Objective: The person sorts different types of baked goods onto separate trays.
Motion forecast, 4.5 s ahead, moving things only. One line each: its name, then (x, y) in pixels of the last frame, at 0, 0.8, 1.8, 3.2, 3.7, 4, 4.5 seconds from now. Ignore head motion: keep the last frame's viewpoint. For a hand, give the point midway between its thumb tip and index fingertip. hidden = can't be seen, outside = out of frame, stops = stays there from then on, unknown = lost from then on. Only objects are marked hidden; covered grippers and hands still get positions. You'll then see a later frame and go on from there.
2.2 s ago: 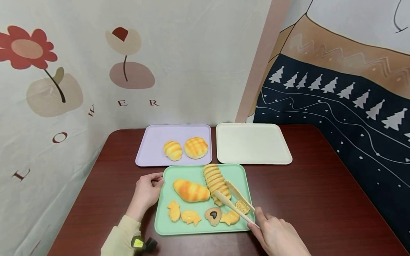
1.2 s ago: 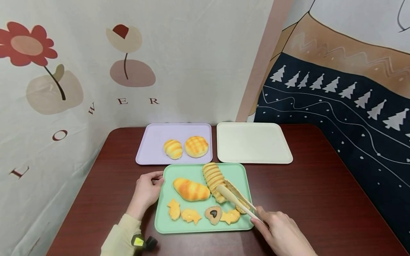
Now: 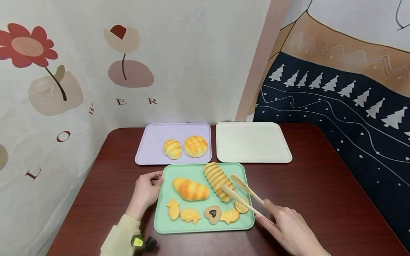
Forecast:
cream food tongs: (249, 198) (247, 200) (250, 193) (238, 164) (228, 155) (222, 150) (215, 146)
long ridged bread loaf: (219, 181) (218, 181) (217, 174) (209, 148) (200, 142) (195, 137) (191, 136)
right hand: (252, 210) (253, 218) (254, 205) (243, 176) (233, 170) (226, 162) (218, 158)

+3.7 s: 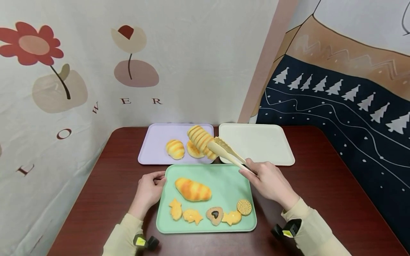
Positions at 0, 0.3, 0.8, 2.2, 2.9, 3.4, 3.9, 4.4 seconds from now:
cream food tongs: (231, 156) (225, 151) (218, 147) (208, 142) (216, 148) (223, 162) (225, 180) (227, 190)
long ridged bread loaf: (203, 142) (198, 138) (194, 137) (186, 137) stops
right hand: (236, 171) (229, 163) (221, 159) (212, 156) (221, 158) (225, 172) (228, 188) (230, 200)

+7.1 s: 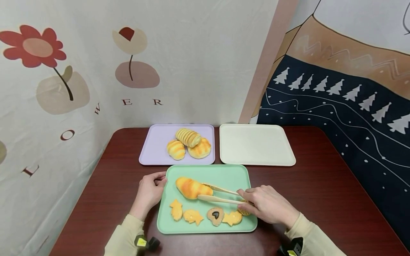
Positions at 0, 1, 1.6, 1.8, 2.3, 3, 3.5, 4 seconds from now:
cream food tongs: (226, 196) (226, 188) (223, 182) (220, 179) (217, 172) (209, 162) (203, 157) (200, 153)
long orange-striped bread roll: (194, 189) (194, 180) (191, 174) (188, 170) (185, 162) (180, 151) (176, 147) (174, 143)
right hand: (234, 204) (233, 193) (230, 188) (229, 187) (223, 181) (215, 169) (210, 167) (206, 164)

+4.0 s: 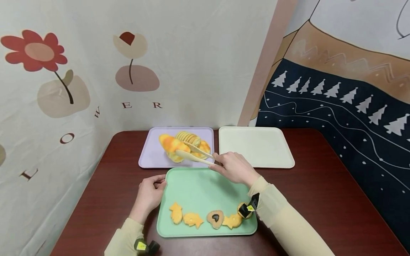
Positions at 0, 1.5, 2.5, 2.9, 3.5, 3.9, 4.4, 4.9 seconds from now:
cream food tongs: (199, 155) (183, 146) (182, 146) (186, 148) (196, 151) (204, 175) (204, 204) (211, 215)
long orange-striped bread roll: (174, 146) (165, 138) (164, 143) stops
right hand: (206, 167) (188, 156) (186, 156) (189, 154) (205, 161) (211, 181) (212, 213) (221, 224)

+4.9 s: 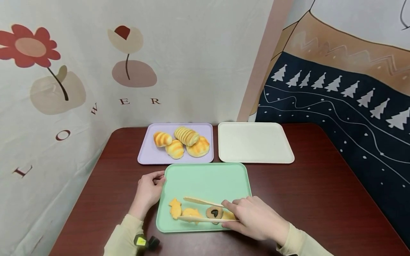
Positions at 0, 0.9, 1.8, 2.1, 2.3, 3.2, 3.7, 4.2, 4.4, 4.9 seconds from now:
cream food tongs: (209, 211) (212, 217) (212, 217) (212, 216) (212, 215) (213, 217) (213, 218) (218, 208) (220, 204) (229, 185)
fish-shaped cookie: (192, 214) (192, 214) (192, 214) (192, 214) (192, 214) (192, 214) (193, 215) (197, 205) (198, 200) (209, 179)
right hand: (219, 220) (224, 225) (224, 224) (225, 223) (225, 223) (225, 224) (226, 223) (231, 217) (232, 213) (239, 195)

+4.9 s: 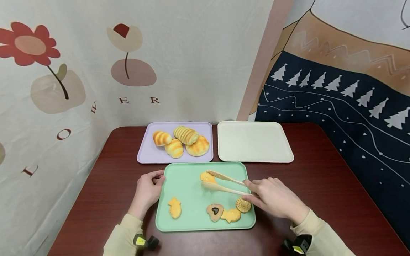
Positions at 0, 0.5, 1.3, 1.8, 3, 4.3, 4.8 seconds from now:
cream food tongs: (228, 184) (238, 171) (248, 157) (253, 155) (254, 156) (212, 195) (197, 207)
fish-shaped cookie: (208, 178) (218, 163) (231, 148) (237, 146) (241, 148) stops
right hand: (238, 194) (245, 180) (255, 166) (259, 163) (260, 164) (221, 204) (208, 215)

